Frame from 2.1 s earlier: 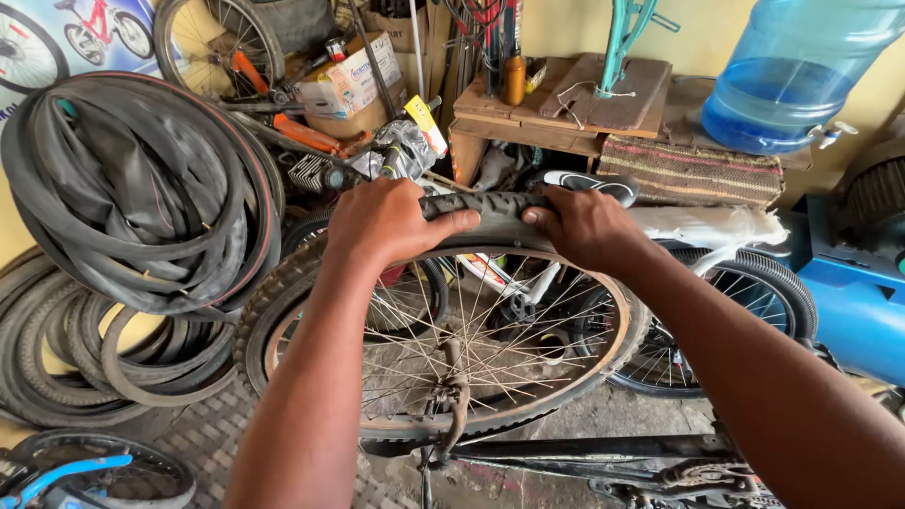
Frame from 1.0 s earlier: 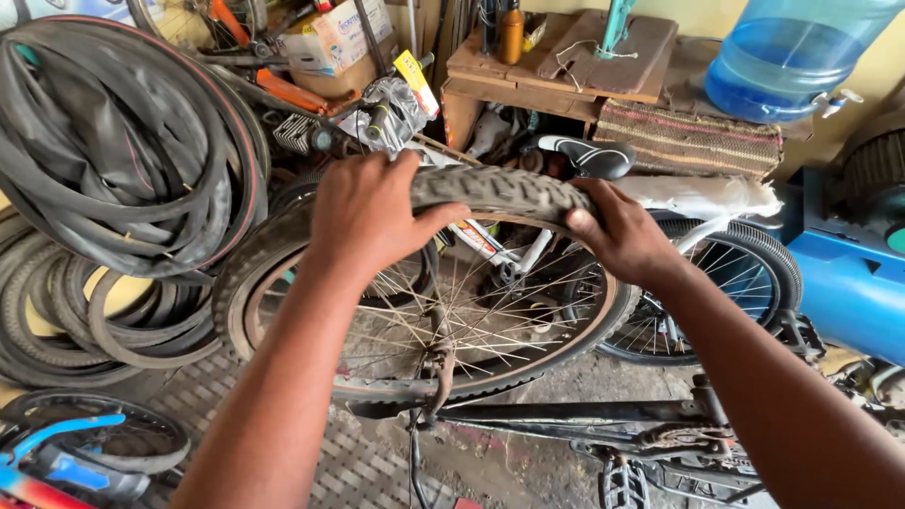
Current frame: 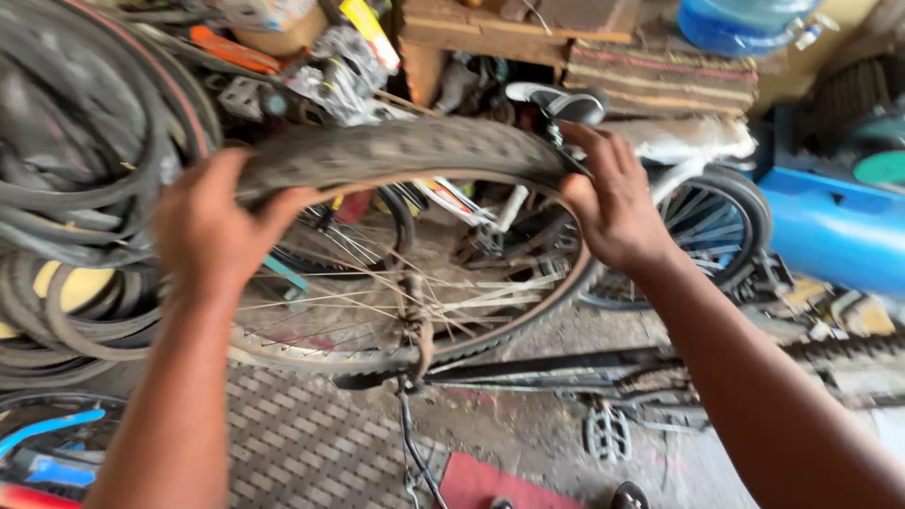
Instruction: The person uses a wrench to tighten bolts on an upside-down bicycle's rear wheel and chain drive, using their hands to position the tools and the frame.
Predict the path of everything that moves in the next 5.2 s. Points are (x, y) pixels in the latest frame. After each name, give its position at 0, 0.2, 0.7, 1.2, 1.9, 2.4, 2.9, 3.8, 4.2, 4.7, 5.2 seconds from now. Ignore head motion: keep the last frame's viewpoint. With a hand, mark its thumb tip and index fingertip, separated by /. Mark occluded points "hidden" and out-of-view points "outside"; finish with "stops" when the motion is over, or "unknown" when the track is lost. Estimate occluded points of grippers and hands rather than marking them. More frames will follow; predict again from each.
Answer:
front bicycle wheel with knobby tire: (403, 254) (413, 272) stops
left hand: (315, 190)/(254, 158) (357, 276)/(274, 242) outside outside outside outside outside outside outside outside outside
right hand: (568, 183)/(572, 131) (699, 263)/(695, 241) outside outside outside outside outside outside outside outside outside

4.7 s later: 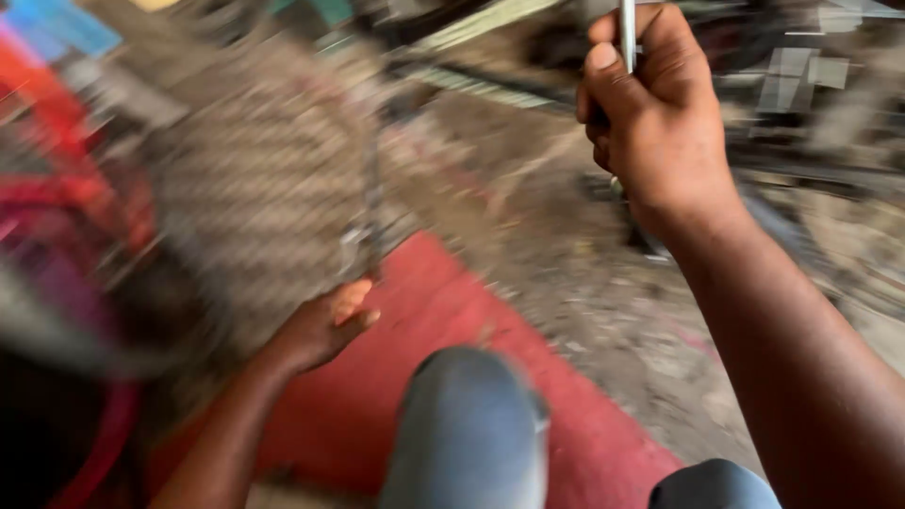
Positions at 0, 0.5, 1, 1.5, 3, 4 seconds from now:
long silver ring wrench: (626, 42) (130, 275) (303, 158) (606, 107) outside (900, 308)
dark dirty rag: hidden outside (215, 476) (334, 393) hidden hidden
left hand: (370, 319)/(361, 288) outside (234, 479)/(215, 472) (339, 372)/(331, 369) (808, 237)/(861, 143) (555, 51)/(553, 48)
right hand: (593, 49)/(601, 43) (150, 324)/(152, 307) (302, 233)/(303, 216) (583, 136)/(588, 151) outside outside/(903, 215)

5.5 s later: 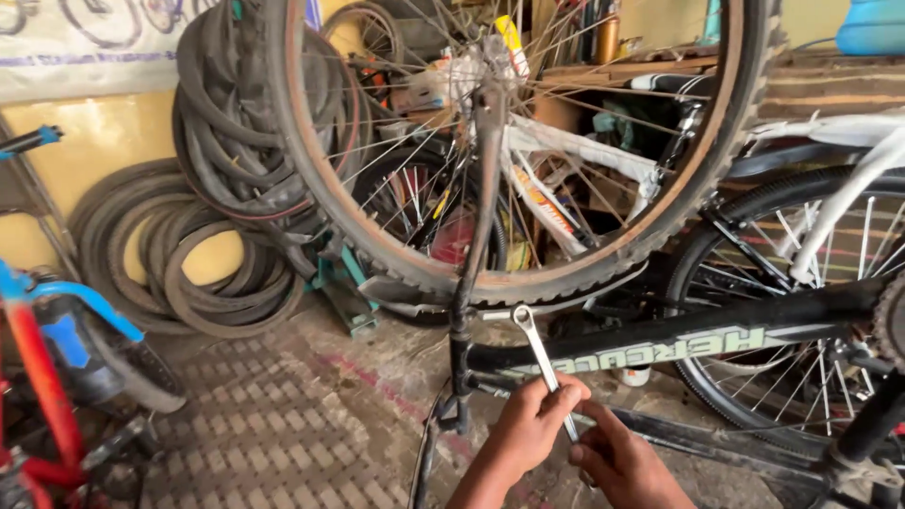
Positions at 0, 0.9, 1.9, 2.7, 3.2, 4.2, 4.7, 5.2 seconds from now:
long silver ring wrench: (554, 389) (562, 412) outside outside outside outside outside outside
left hand: (573, 390)/(581, 398) (532, 368)/(549, 389) outside outside outside outside outside outside
right hand: (578, 453)/(575, 407) (588, 455)/(594, 443) outside outside outside outside outside outside

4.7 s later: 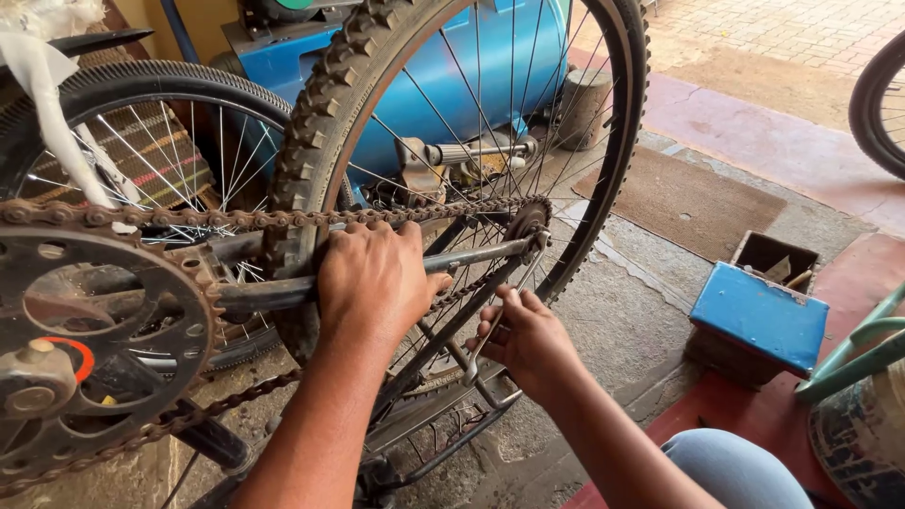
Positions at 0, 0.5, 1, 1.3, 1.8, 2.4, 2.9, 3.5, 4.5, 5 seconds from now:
long silver ring wrench: (502, 311) (493, 312) (494, 303) (495, 296) (503, 306) (512, 310) (503, 301) (541, 302) (549, 186) (527, 307)
small axle nut: (542, 239) (538, 241) (484, 248) (498, 243) (532, 241) (539, 246) (527, 241) (550, 245) (536, 240) (542, 243)
left hand: (442, 284)/(386, 248) (448, 282)/(392, 250) (459, 228)/(407, 257) (458, 233)/(415, 255) (453, 233)/(404, 269) (460, 255)/(402, 266) (451, 283)/(412, 232) (438, 267)/(409, 245) (440, 266)/(418, 255) (439, 273)/(422, 271)
right hand: (510, 293)/(491, 291) (503, 293)/(493, 309) (435, 382)/(464, 395) (416, 382)/(456, 377) (429, 379)/(452, 382) (507, 326)/(506, 334) (481, 313)/(477, 325) (520, 312)/(527, 320) (542, 156)/(553, 117) (504, 356)/(486, 329)

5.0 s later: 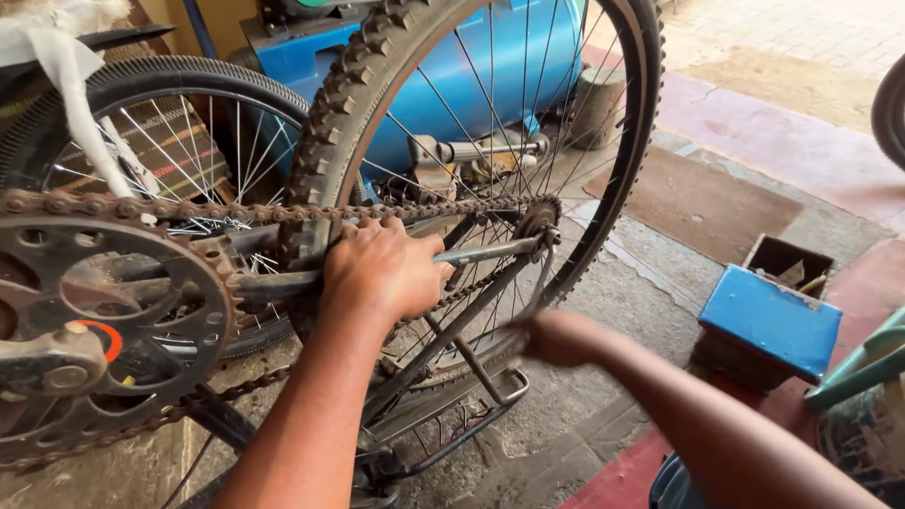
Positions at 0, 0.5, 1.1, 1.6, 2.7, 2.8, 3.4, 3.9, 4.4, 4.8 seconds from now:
long silver ring wrench: (534, 304) (611, 174) (498, 296) (500, 300) (558, 280) (590, 247) (541, 297) (549, 220) (594, 175) (556, 255)
left hand: (444, 267)/(427, 265) (449, 264)/(429, 256) (447, 265)/(431, 250) stops
right hand: (510, 353)/(492, 326) (594, 215)/(606, 179) (508, 334)/(491, 317) (538, 269)/(545, 263) (545, 309)/(537, 302) (568, 270)/(563, 269) (530, 325)/(518, 316) (545, 245)/(532, 220) (581, 220)/(584, 190) (545, 269)/(531, 260)

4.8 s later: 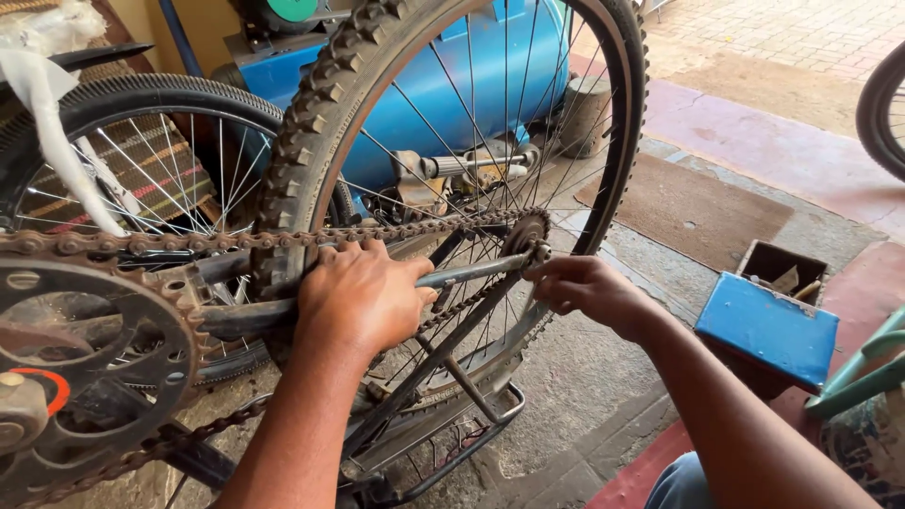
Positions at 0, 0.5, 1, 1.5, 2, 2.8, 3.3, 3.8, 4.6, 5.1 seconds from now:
long silver ring wrench: (552, 271) (588, 177) (603, 221) (575, 257) (571, 257) (566, 258) (570, 258) (635, 313) (567, 256) (571, 259)
right hand: (540, 286)/(525, 276) (567, 217)/(562, 201) (582, 225)/(571, 233) (544, 251)/(551, 273) (539, 253)/(552, 254) (543, 253)/(550, 265) (543, 252)/(552, 265) (540, 257)/(548, 252) stops

